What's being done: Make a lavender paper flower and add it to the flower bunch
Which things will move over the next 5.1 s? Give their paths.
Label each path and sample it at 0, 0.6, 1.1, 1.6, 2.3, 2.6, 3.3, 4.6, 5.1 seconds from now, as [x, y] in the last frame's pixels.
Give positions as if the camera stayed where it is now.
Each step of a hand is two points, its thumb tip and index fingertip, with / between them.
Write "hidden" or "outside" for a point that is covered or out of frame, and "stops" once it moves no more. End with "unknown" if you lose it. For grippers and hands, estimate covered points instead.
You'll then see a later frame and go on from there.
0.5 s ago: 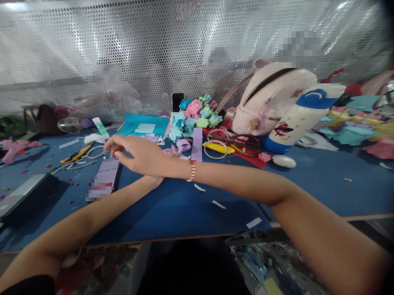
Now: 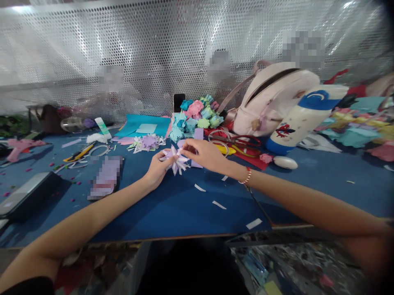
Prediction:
lavender paper flower: [177, 160] [177, 167] [176, 165] [177, 167] [176, 165] [177, 164] [177, 165] [174, 160] [180, 168]
left hand: [180, 156]/[174, 152] [182, 165]/[177, 162] [181, 162]/[176, 160] [182, 164]/[178, 157] [180, 162]/[175, 152] [181, 163]/[174, 152] [181, 163]/[175, 152] [173, 157]/[171, 151] [183, 165]/[179, 155]
right hand: [181, 152]/[186, 152] [184, 159]/[187, 164] [186, 159]/[189, 165] [183, 159]/[186, 164] [183, 161]/[179, 157] [183, 161]/[178, 156] [184, 161]/[177, 157] [192, 150]/[193, 158] [184, 164]/[181, 161]

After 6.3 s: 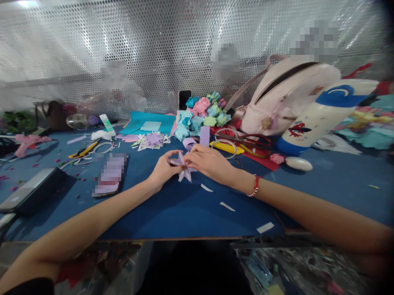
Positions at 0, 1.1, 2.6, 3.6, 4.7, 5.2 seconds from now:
lavender paper flower: [184, 166] [183, 166] [186, 171] stops
right hand: [188, 162]/[185, 163] [188, 165]/[187, 165] [190, 160]/[192, 157] [191, 164]/[189, 164] stops

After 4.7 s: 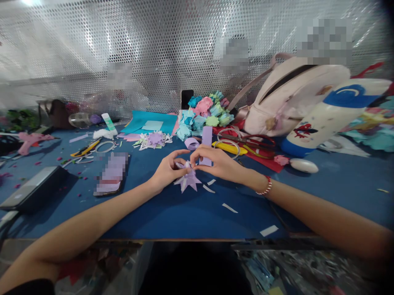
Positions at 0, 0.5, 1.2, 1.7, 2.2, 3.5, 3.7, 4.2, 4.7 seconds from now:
lavender paper flower: [188, 175] [187, 173] [187, 173] [188, 177] [187, 166] stops
left hand: [194, 169]/[190, 152] [191, 165]/[187, 150] [192, 166]/[188, 151] [194, 170]/[193, 153] [189, 163]/[185, 150] [191, 166]/[184, 151] stops
right hand: [192, 167]/[193, 166] [194, 164]/[193, 164] [193, 165]/[193, 163] [194, 170]/[194, 166] [201, 147]/[200, 148] [193, 164]/[190, 164] stops

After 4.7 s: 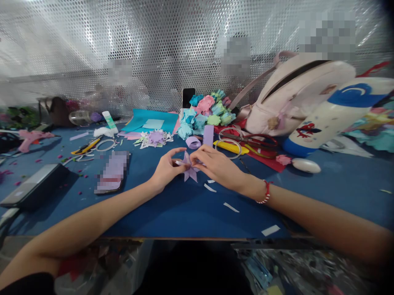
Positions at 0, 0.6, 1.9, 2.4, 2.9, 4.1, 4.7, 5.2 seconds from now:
right hand: [195, 161]/[192, 164] [193, 165]/[190, 165] [199, 152]/[198, 152] [194, 160]/[191, 159] [194, 161]/[191, 161] [194, 164]/[189, 163] [196, 164]/[192, 165] [197, 163]/[193, 163]

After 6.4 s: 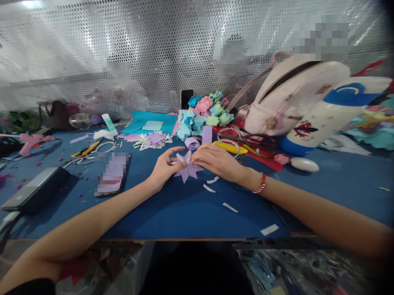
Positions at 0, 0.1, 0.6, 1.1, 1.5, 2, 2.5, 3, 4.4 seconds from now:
right hand: [195, 162]/[192, 163] [195, 162]/[192, 163] [195, 162]/[192, 163] [194, 163]/[192, 165] [198, 154]/[196, 156] [207, 139]/[202, 144] [193, 164]/[189, 161] [192, 164]/[188, 162] [190, 162]/[188, 161]

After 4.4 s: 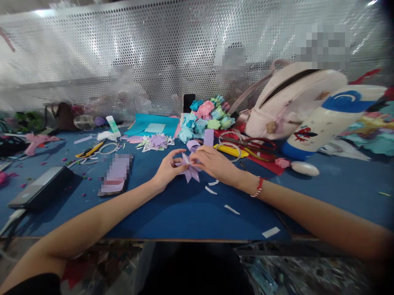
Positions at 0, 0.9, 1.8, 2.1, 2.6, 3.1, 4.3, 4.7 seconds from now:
left hand: [192, 165]/[187, 151] [188, 161]/[184, 151] [193, 169]/[193, 162] [193, 168]/[193, 160] [194, 168]/[194, 160] [193, 167]/[193, 159] [195, 167]/[190, 155] [194, 167]/[188, 152]
right hand: [192, 164]/[190, 163] [206, 147]/[205, 145] [193, 165]/[195, 159] [193, 164]/[194, 159] [193, 164]/[195, 159] [193, 164]/[195, 158] [192, 164]/[193, 157] [196, 158]/[197, 154]

